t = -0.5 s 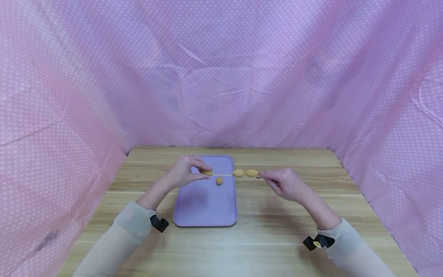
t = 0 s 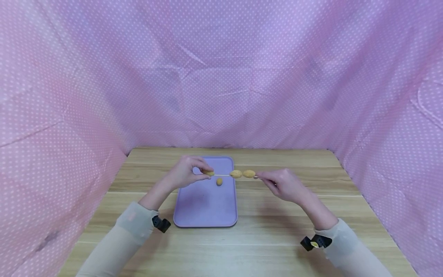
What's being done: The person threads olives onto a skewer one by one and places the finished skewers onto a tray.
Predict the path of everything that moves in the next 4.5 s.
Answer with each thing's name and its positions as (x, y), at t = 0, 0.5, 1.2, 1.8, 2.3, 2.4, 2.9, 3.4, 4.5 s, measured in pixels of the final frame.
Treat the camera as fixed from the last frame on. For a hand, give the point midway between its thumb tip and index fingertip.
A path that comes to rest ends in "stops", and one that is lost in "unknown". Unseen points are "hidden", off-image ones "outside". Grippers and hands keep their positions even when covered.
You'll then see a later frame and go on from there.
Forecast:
yellow olive: (210, 174) (210, 175) (212, 175) (214, 175) (215, 177) (215, 177) (216, 176) (216, 176) (224, 175)
left hand: (210, 176) (211, 178) (212, 177) (214, 178) (215, 179) (215, 179) (215, 179) (216, 180) (225, 179)

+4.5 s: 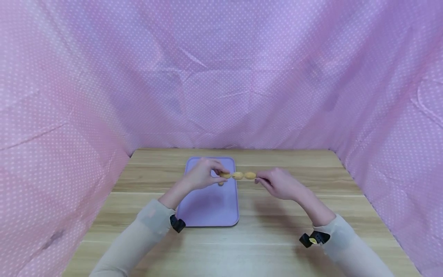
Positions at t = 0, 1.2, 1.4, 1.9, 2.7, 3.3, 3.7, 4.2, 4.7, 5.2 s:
wooden skewer with olives: (238, 176) (266, 171) (265, 171) (264, 171) (257, 170) (250, 169) (248, 170) (246, 171) stops
yellow olive: (226, 175) (254, 169) (252, 170) (252, 170) (245, 169) (237, 168) (235, 169) (233, 170) stops
yellow olive: (221, 184) (221, 184) (221, 182) (221, 180) (208, 161) (208, 168) (209, 169) (210, 170) (212, 171) (214, 172)
left hand: (226, 179) (221, 179) (221, 181) (221, 181) (207, 163) (206, 170) (208, 172) (210, 173) (212, 174) (213, 175)
right hand: (256, 184) (286, 180) (284, 180) (283, 180) (276, 178) (268, 177) (268, 178) (266, 177) stops

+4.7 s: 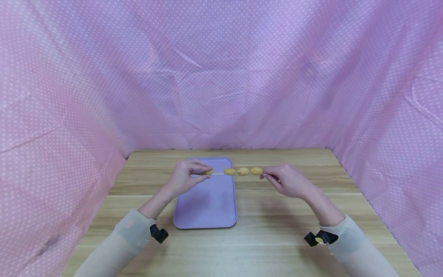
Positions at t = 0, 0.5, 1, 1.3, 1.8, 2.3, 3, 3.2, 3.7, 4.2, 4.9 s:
wooden skewer with olives: (243, 172) (242, 173) (241, 173) (241, 173) (240, 172) (239, 174) (233, 184) (232, 185) (234, 173) (235, 156) (229, 155)
yellow olive: (230, 172) (229, 173) (228, 173) (228, 173) (226, 172) (225, 174) (220, 179) (219, 180) (223, 166) (228, 148) (223, 148)
yellow olive: (208, 172) (210, 174) (211, 173) (211, 172) (214, 173) (214, 174) (210, 176) (209, 176) (214, 160) (221, 141) (216, 139)
left hand: (209, 175) (210, 177) (212, 175) (211, 174) (214, 175) (214, 176) (210, 179) (209, 178) (188, 163) (177, 184) (176, 200)
right hand: (263, 178) (261, 179) (260, 178) (262, 177) (261, 177) (260, 180) (251, 197) (250, 200) (249, 192) (247, 180) (239, 181)

